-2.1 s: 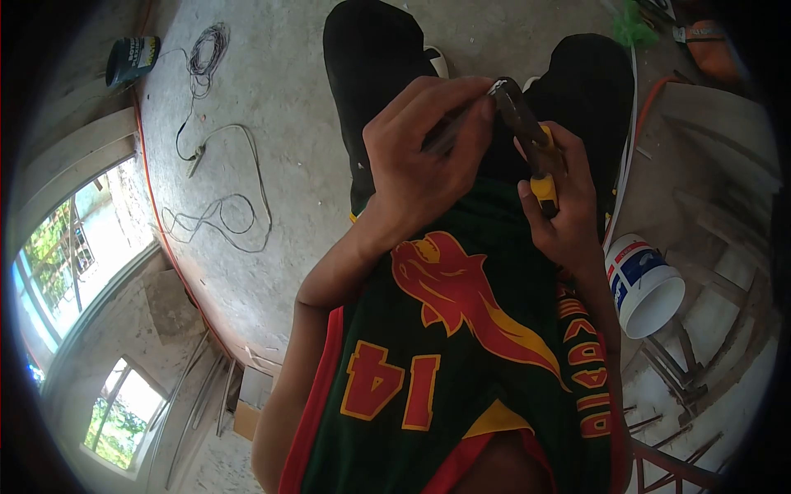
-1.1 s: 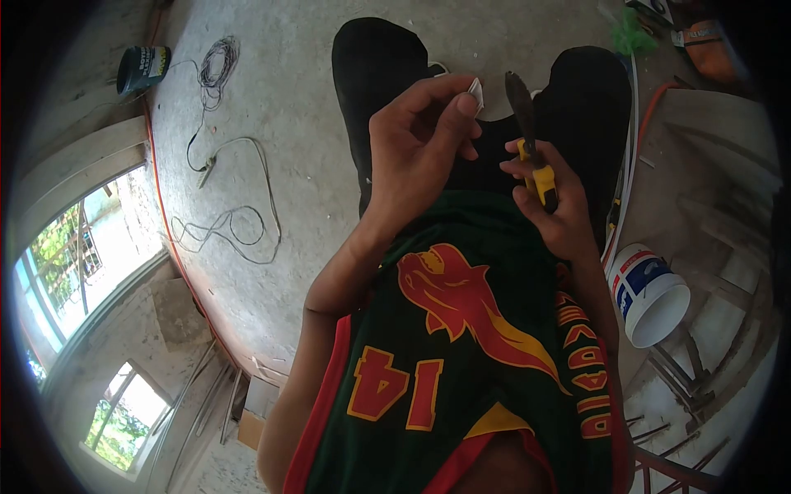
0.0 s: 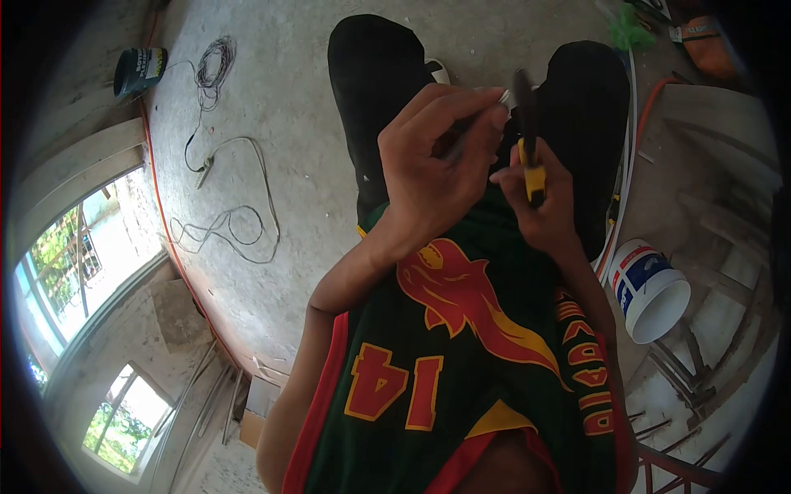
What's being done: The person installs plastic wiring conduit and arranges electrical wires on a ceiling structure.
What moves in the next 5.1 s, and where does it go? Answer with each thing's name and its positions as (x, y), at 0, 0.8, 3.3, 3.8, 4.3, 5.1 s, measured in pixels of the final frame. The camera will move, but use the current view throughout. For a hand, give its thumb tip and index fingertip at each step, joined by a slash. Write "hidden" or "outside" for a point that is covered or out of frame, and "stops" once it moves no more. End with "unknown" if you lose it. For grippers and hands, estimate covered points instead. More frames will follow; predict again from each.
white plastic conduit cover strip: (455, 148) (399, 145) hidden (554, 30) (542, 44) (439, 53)
yellow-handled snips: (529, 138) (532, 134) hidden (616, 72) (596, 78) (661, 110)
left hand: (493, 111)/(491, 92) (410, 64)/(428, 34) unknown

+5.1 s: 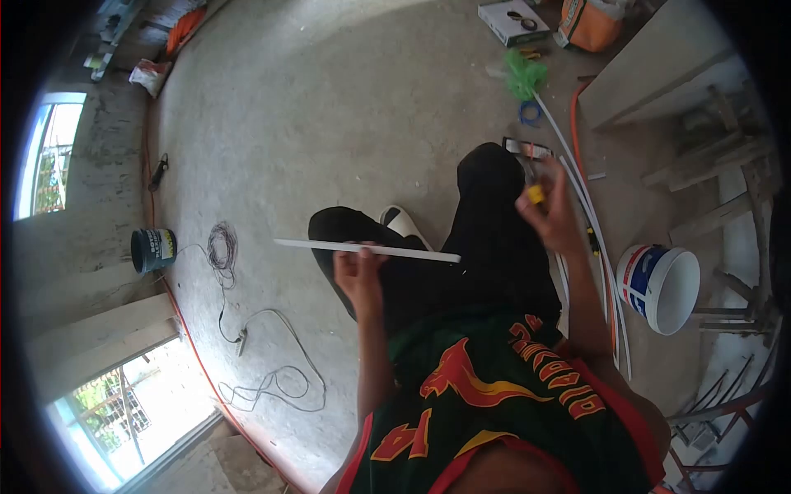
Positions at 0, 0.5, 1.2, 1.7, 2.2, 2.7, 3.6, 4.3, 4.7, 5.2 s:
white plastic conduit cover strip: (367, 249) (367, 223) (342, 248) (192, 369) (193, 406) (166, 390) hidden hidden hidden hidden
yellow-handled snips: (533, 185) (503, 171) (497, 152) (666, 393) outside outside hidden hidden hidden hidden
left hand: (361, 249)/(357, 244) (358, 220)/(342, 223) (343, 245)/(336, 248) (181, 368)/(189, 366) (187, 405)/(194, 403) (159, 389)/(168, 385) unknown
right hand: (521, 200)/(537, 169) (507, 180)/(508, 168) (493, 159)/(494, 144) (659, 409)/(666, 398) outside outside unknown

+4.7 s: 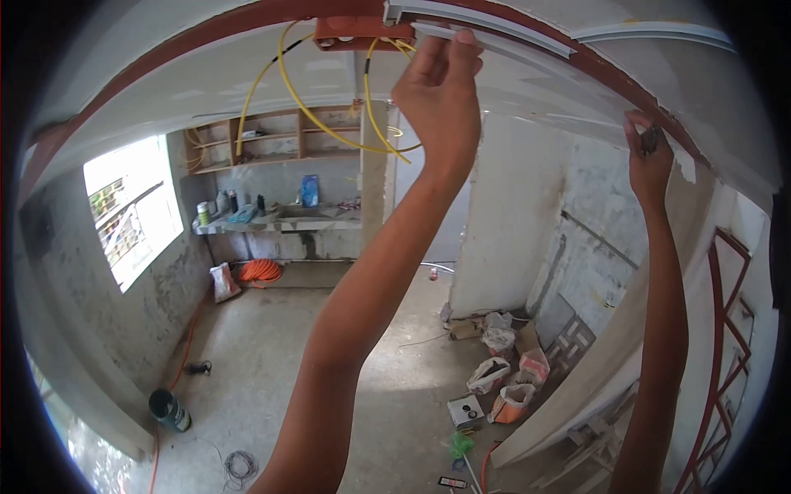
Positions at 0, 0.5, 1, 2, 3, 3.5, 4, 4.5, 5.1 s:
white plastic conduit cover strip: (544, 64) (537, 51) (537, 39) (531, 33) (541, 38) (540, 37) (541, 37) (540, 32) (532, 51)
yellow-handled snips: (649, 141) (644, 122) (650, 114) (644, 107) (646, 115) (645, 114) (647, 114) (649, 113) (640, 140)
left hand: (469, 33)/(466, 34) (454, 21)/(443, 20) (443, 15)/(438, 20) (414, 18)/(417, 18) (416, 20)/(420, 18) (413, 20)/(419, 17) (410, 20)/(417, 18) (416, 17)/(421, 15) (431, 34)/(423, 30)
right hand: (628, 122)/(630, 117) (621, 96)/(629, 93) (626, 94)/(634, 91) (615, 90)/(626, 88) (619, 93)/(630, 93) (617, 93)/(628, 93) (617, 93)/(631, 93) (619, 92)/(632, 94) (611, 122)/(625, 112)

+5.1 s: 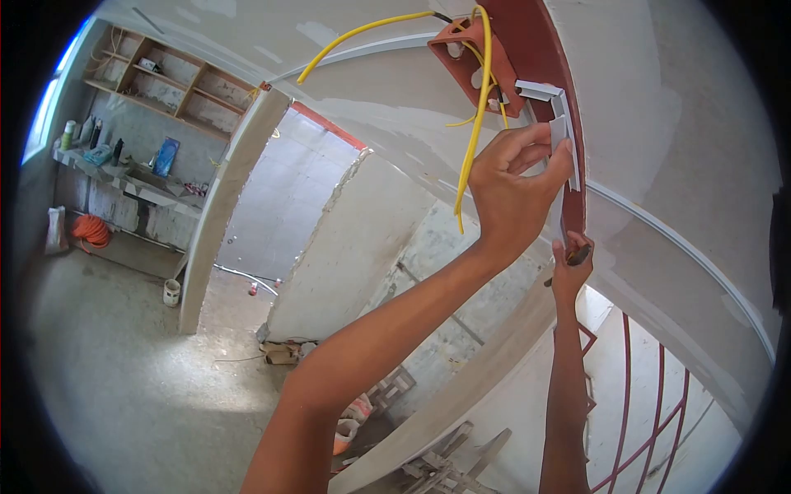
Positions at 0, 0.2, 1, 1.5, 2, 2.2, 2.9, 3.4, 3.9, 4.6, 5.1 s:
white plastic conduit cover strip: (561, 179) (545, 232) (365, 488) (381, 475) (381, 482) (369, 482) (309, 485) (308, 481) outside outside outside
yellow-handled snips: (573, 259) (545, 337) outside (407, 484) outside outside (374, 493) (376, 492) (385, 485) outside outside
left hand: (563, 148)/(545, 129) (548, 215)/(537, 200) (372, 443)/(379, 451) (392, 470)/(385, 466) (395, 486)/(381, 471) (384, 485)/(373, 471) (348, 479)/(348, 470) (352, 480)/(353, 469) (347, 465)/(351, 477) (364, 488)/(361, 478) (365, 492)/(366, 478)
right hand: (559, 240)/(569, 236) (534, 324)/(537, 315) outside outside/(411, 484) outside outside outside/(369, 493) outside/(374, 493) outside/(383, 482) outside outside

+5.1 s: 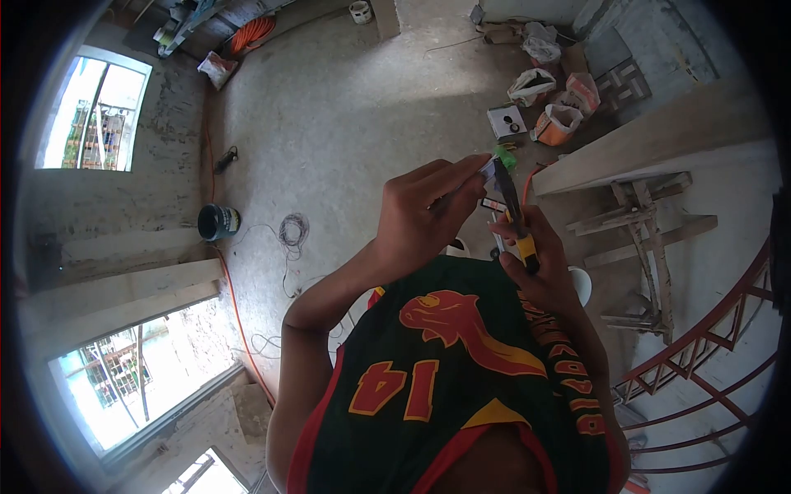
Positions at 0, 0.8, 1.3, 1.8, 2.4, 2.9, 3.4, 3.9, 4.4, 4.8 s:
white plastic conduit cover strip: (442, 201) (490, 183) (479, 183) (474, 188) (466, 159) (471, 160) (476, 161) (477, 165) (417, 214) (418, 198)
yellow-handled snips: (515, 215) (526, 187) (535, 178) (570, 129) (505, 203) (508, 203) (509, 205) (509, 208) (516, 182) (512, 174)
left hand: (472, 183)/(484, 157) (478, 192)/(489, 168) (473, 188)/(481, 169) (467, 195)/(473, 178) (467, 167)/(469, 141) (470, 171)/(476, 143) (472, 175)/(482, 149) (472, 178)/(483, 151) (411, 155)/(453, 126) (392, 98)/(442, 64)
right hand: (506, 258)/(495, 229) (505, 217)/(503, 198) (513, 222)/(504, 197) (527, 153)/(528, 145) (495, 241)/(490, 222) (497, 240)/(492, 219) (495, 243)/(496, 231) (492, 244)/(490, 231) (490, 212)/(485, 196) (482, 208)/(486, 189)

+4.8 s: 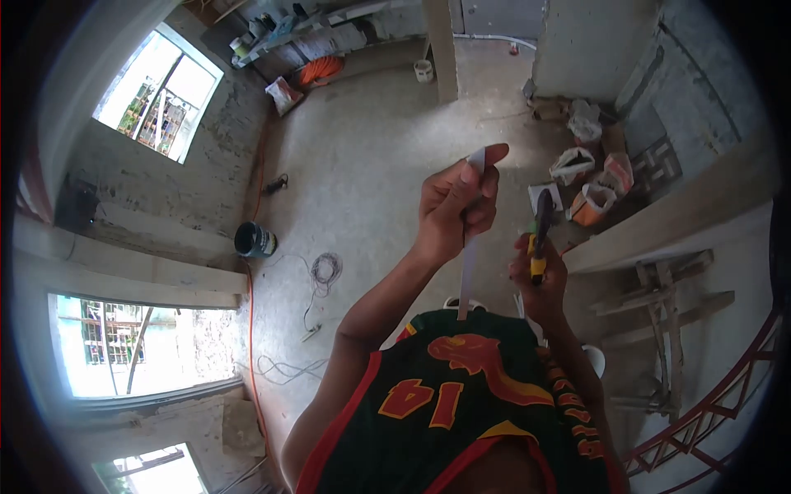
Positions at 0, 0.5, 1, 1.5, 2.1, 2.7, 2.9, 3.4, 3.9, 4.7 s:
white plastic conduit cover strip: (471, 241) (496, 203) hidden hidden hidden hidden hidden hidden hidden hidden
yellow-handled snips: (540, 238) (583, 203) (676, 130) hidden hidden hidden hidden hidden hidden hidden
left hand: (466, 167)/(500, 148) (496, 121)/(506, 94) unknown
right hand: (513, 263)/(518, 249) (551, 234)/(552, 217) (626, 133)/(672, 124) unknown

